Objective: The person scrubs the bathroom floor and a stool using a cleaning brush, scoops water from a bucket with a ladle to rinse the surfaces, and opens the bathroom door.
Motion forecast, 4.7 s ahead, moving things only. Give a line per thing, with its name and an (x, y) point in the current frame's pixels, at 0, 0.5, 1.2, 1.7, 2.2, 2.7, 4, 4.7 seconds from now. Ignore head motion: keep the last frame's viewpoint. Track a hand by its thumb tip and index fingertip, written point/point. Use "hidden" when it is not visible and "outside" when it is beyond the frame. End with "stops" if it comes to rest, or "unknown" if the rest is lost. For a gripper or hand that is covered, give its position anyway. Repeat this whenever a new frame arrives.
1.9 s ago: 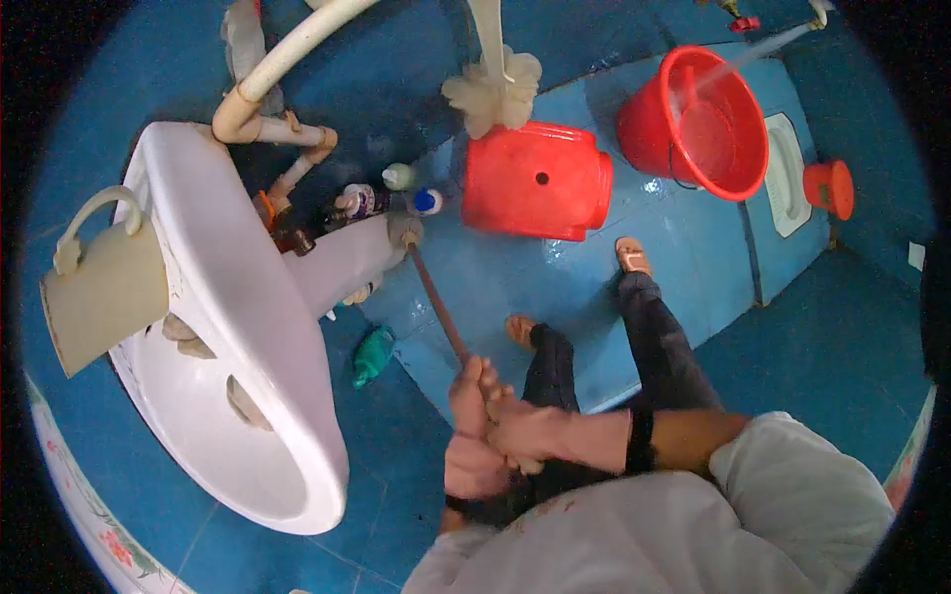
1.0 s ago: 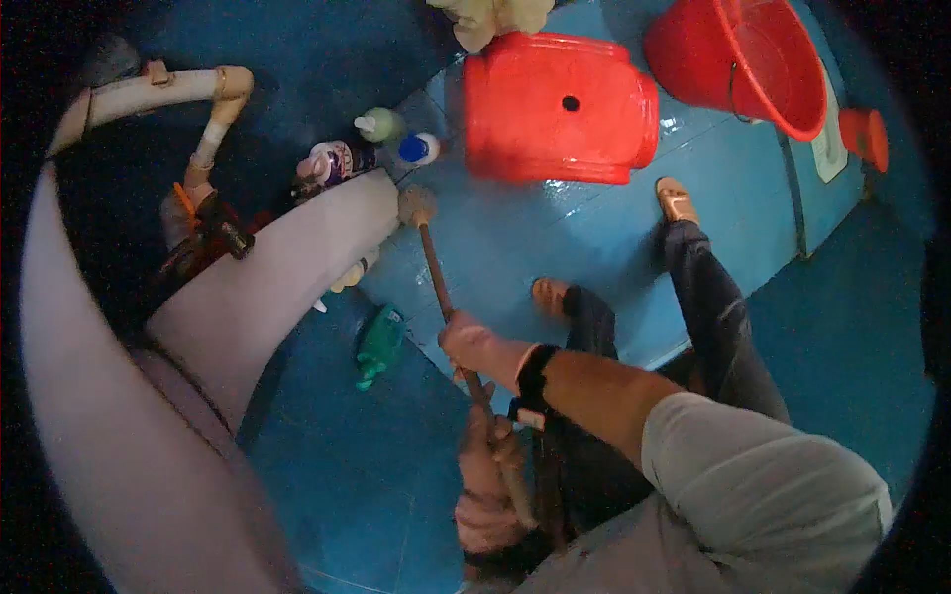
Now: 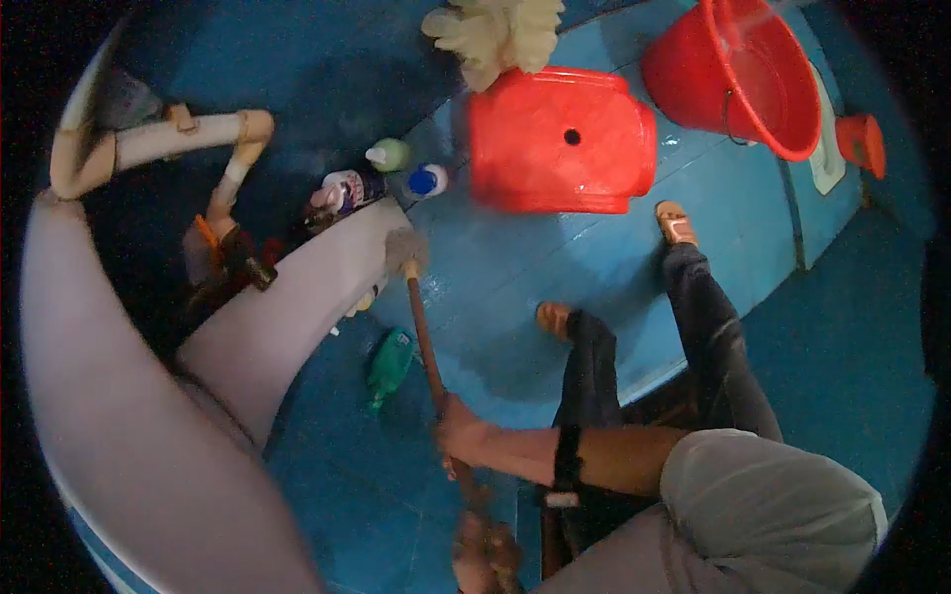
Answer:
long-handled cleaning brush: (431, 368) (423, 359) (418, 371) (422, 383) (470, 369) (531, 361) (534, 337) (575, 425)
red water ladle: hidden hidden hidden hidden hidden hidden (747, 86) (793, 76)
left hand: (471, 509)/(482, 487) (438, 471)/(451, 462) (444, 507)/(460, 498) (420, 446)/(434, 435) (470, 422)/(487, 408) (561, 416)/(560, 410) (594, 379)/(564, 373) (601, 454)/(606, 443)
right hand: (438, 420)/(438, 421) (416, 380)/(417, 385) (412, 426)/(414, 430) (402, 383)/(409, 391) (684, 224)/(675, 230) unknown

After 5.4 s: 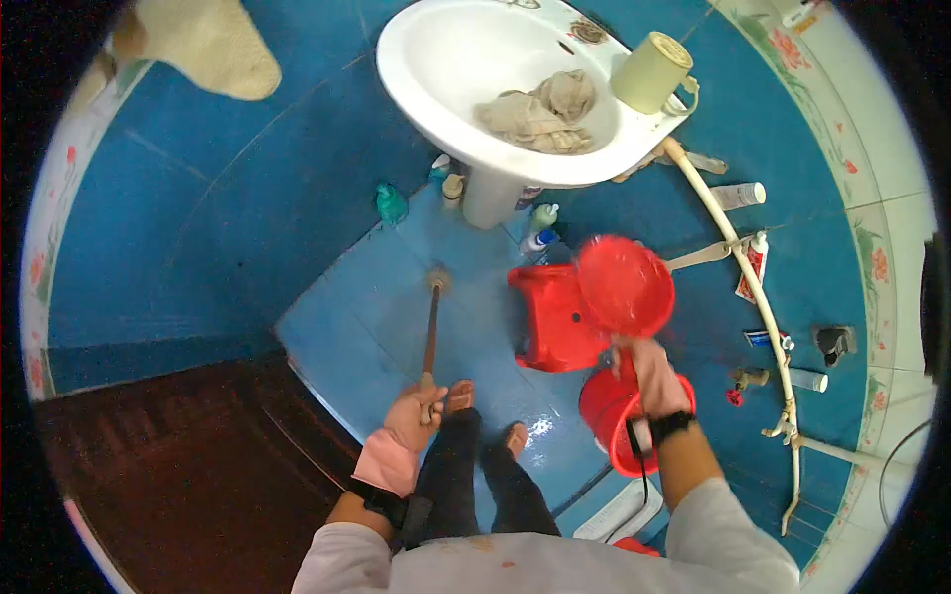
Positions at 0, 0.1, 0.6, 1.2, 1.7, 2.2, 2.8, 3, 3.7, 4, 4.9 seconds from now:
long-handled cleaning brush: (431, 339) (425, 342) (435, 378) (422, 403) (401, 371) (390, 361) (341, 371) (341, 366) (354, 353) (363, 346) (428, 381)
red water ladle: (624, 290) (607, 253) (617, 267) (611, 442) (489, 252) (445, 252) (412, 327) (410, 215) (446, 251) (562, 367) (638, 424)
left hand: (430, 385)/(433, 382) (425, 386)/(429, 385) (434, 422)/(439, 421) (426, 441)/(430, 441) (400, 418)/(404, 418) (386, 421)/(383, 418) (334, 426)/(341, 431) (331, 421)/(339, 424) (341, 413)/(345, 415) (346, 399)/(347, 403) (412, 436)/(400, 434)
right hand: (626, 344)/(622, 362) (608, 292)/(603, 311) (609, 298)/(609, 300) (607, 476)/(604, 479) (518, 254)/(508, 256) (469, 278)/(467, 285) (447, 328)/(450, 350) (460, 225)/(438, 250) (479, 286)/(474, 301) (570, 410)/(564, 415) (640, 460)/(645, 458)

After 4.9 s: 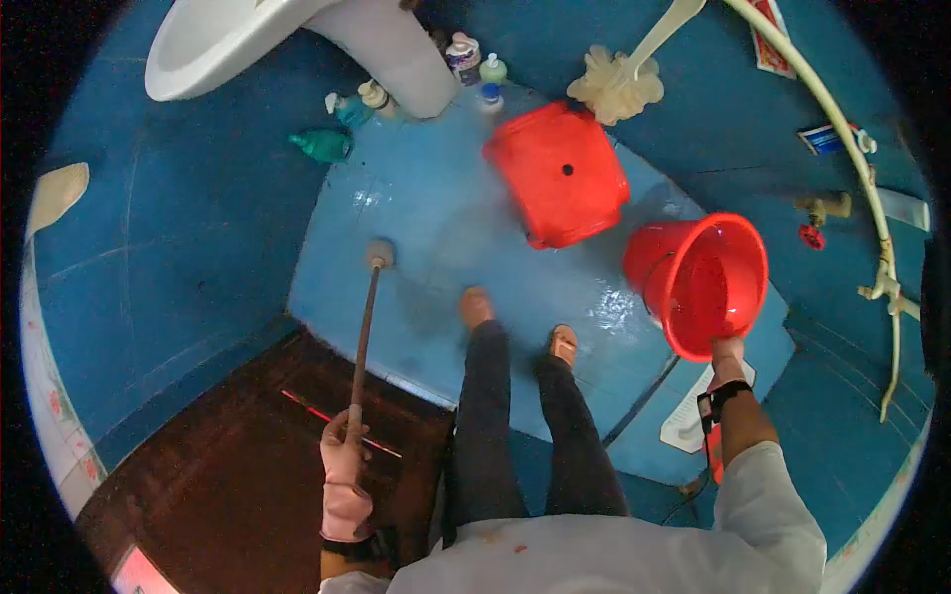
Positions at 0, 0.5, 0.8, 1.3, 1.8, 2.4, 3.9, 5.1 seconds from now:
long-handled cleaning brush: (364, 339) (376, 344) (360, 357) (302, 378) (284, 386) (290, 385) (298, 407) (283, 395)
red water ladle: (704, 294) (708, 270) (743, 284) (671, 296) (168, 187) (156, 254) (163, 345) (200, 300)
left hand: (358, 413)/(355, 411) (373, 416)/(368, 414) (353, 422)/(353, 424) (309, 434)/(317, 436) (299, 432)/(313, 433) (306, 424)/(320, 425) (315, 439)/(330, 441) (296, 426)/(307, 429)
right hand: (717, 344)/(723, 339) (706, 306)/(704, 305) (737, 346)/(727, 341) (682, 423)/(663, 420) (173, 202)/(196, 179) (157, 264)/(170, 255) (152, 362)/(168, 351) (203, 322)/(219, 316)

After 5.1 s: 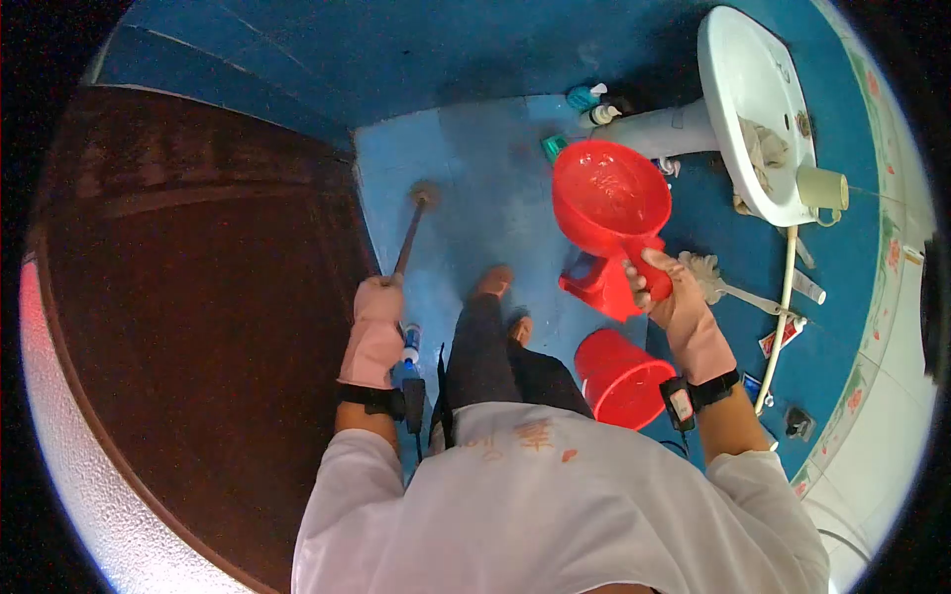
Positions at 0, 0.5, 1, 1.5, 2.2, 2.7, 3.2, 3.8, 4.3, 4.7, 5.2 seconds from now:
long-handled cleaning brush: (407, 242) (399, 232) (397, 239) (408, 231) (411, 225) (401, 212) (425, 208) (419, 198) (427, 124) (421, 107) (435, 110)
red water ladle: (611, 202) (627, 264) (593, 264) (601, 261) (648, 308) (663, 145) (594, 243) (618, 181) (668, 316) (656, 403) (622, 407)
left hand: (399, 279)/(395, 287) (400, 261)/(394, 273) (417, 280)/(409, 294) (446, 286)/(436, 292) (447, 275)/(437, 283) (413, 228)/(399, 241) (426, 193)/(409, 200) (424, 169)/(407, 172) (455, 39)/(441, 40) (467, 22)/(447, 24) (560, 181)/(569, 161)
right hand: (650, 255)/(640, 252) (652, 311)/(644, 314) (601, 304)/(605, 298) (608, 300)/(606, 294) (645, 337)/(641, 337) (666, 165)/(657, 172) (609, 260)/(596, 264) (633, 196)/(626, 199) (670, 364)/(659, 360) (644, 416)/(637, 415) (618, 413)/(622, 408)

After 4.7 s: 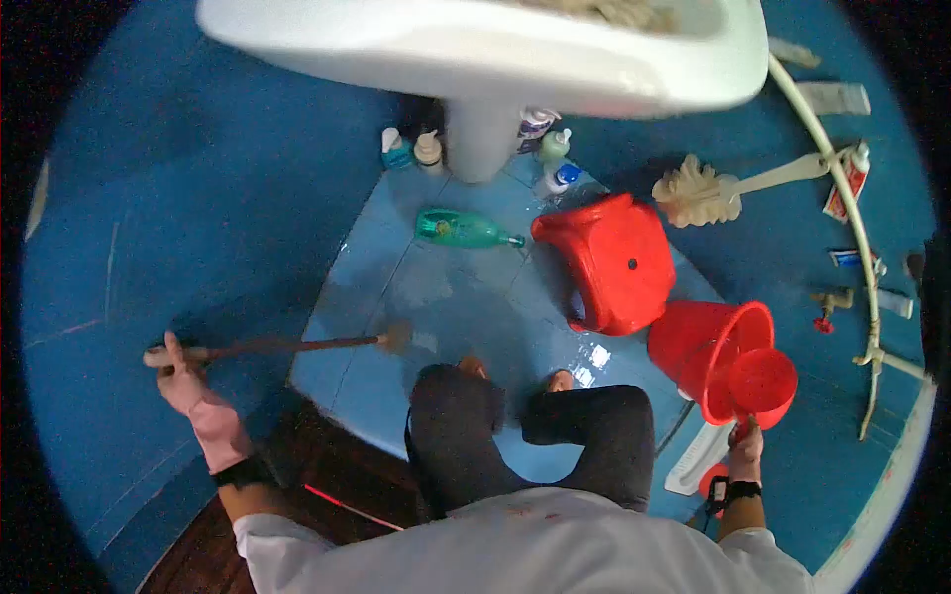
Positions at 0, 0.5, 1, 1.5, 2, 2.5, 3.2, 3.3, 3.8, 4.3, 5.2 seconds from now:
long-handled cleaning brush: (282, 347) (285, 351) (285, 351) (285, 351) (285, 351) (285, 351) (306, 375) (309, 374) (309, 381) (372, 284) (419, 269)
red water ladle: (759, 386) (732, 381) (722, 386) (730, 419) (751, 378) (632, 293) (370, 269) (362, 265) (401, 272) (522, 277) (557, 310)
green pump bottle: (464, 230) (464, 230) (457, 229) (451, 191) (394, 166) stops
left hand: (170, 337)/(171, 346) (454, 273)/(441, 243) (502, 269)/(513, 239) (450, 202)/(444, 194) (381, 146)/(366, 141) (378, 240)/(358, 228) (284, 367)/(262, 390) (283, 374)/(265, 394) (329, 379)/(315, 369) (397, 268)/(388, 263) (423, 284)/(417, 277)
right hand: (754, 413)/(746, 417) (732, 391)/(732, 382) (723, 386)/(727, 381) (731, 415)/(733, 410) (738, 454)/(733, 430) (646, 394)/(636, 380) (410, 282)/(406, 300) (395, 283)/(394, 300) (456, 307)/(458, 316) (565, 336)/(553, 341) (592, 378)/(578, 381)

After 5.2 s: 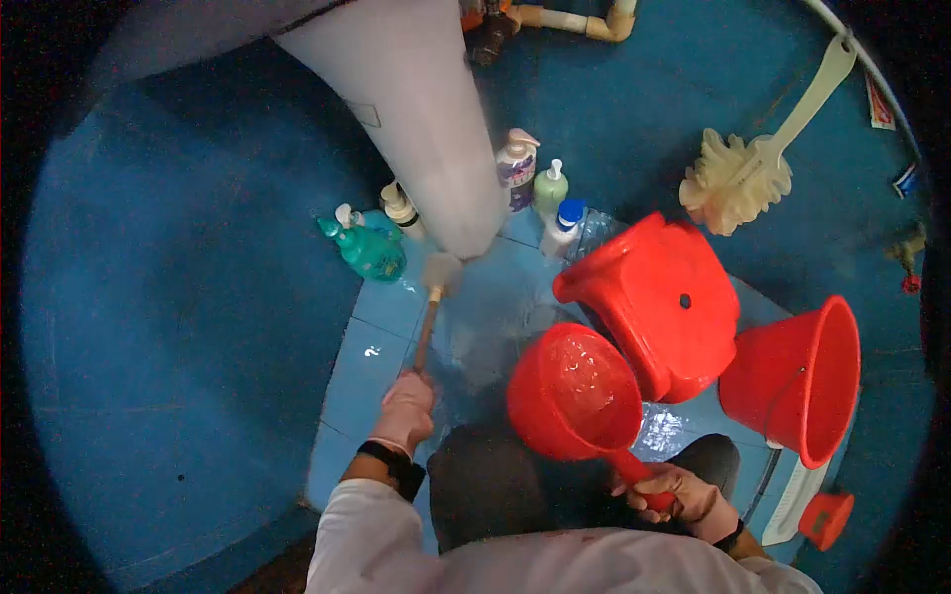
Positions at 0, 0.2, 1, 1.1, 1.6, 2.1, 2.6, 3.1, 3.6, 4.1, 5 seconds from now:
long-handled cleaning brush: (418, 364) (400, 356) (402, 399) (383, 420) (373, 382) (363, 418) (371, 492) (356, 518) (381, 545) (417, 576) (452, 593)
red water ladle: (578, 395) (583, 392) (575, 399) (575, 400) (557, 410) (535, 414) (538, 398) (497, 383) (414, 402) (374, 409) (488, 473)
left hand: (417, 382)/(411, 374) (415, 377)/(408, 378) (408, 409)/(406, 418) (384, 426)/(383, 434) (379, 389)/(377, 393) (367, 431)/(372, 432) (369, 490)/(376, 497) (362, 525)/(369, 531) (379, 542)/(385, 547) (416, 573)/(422, 577) outside
right hand: (642, 485)/(623, 490) (646, 481)/(626, 487) (637, 482)/(621, 488) (635, 483)/(619, 488) (621, 487)/(610, 491) (608, 489)/(594, 488) (603, 471)/(601, 466) (568, 447)/(572, 432) (480, 449)/(488, 430) (442, 442)/(451, 421) (561, 513)/(566, 480)

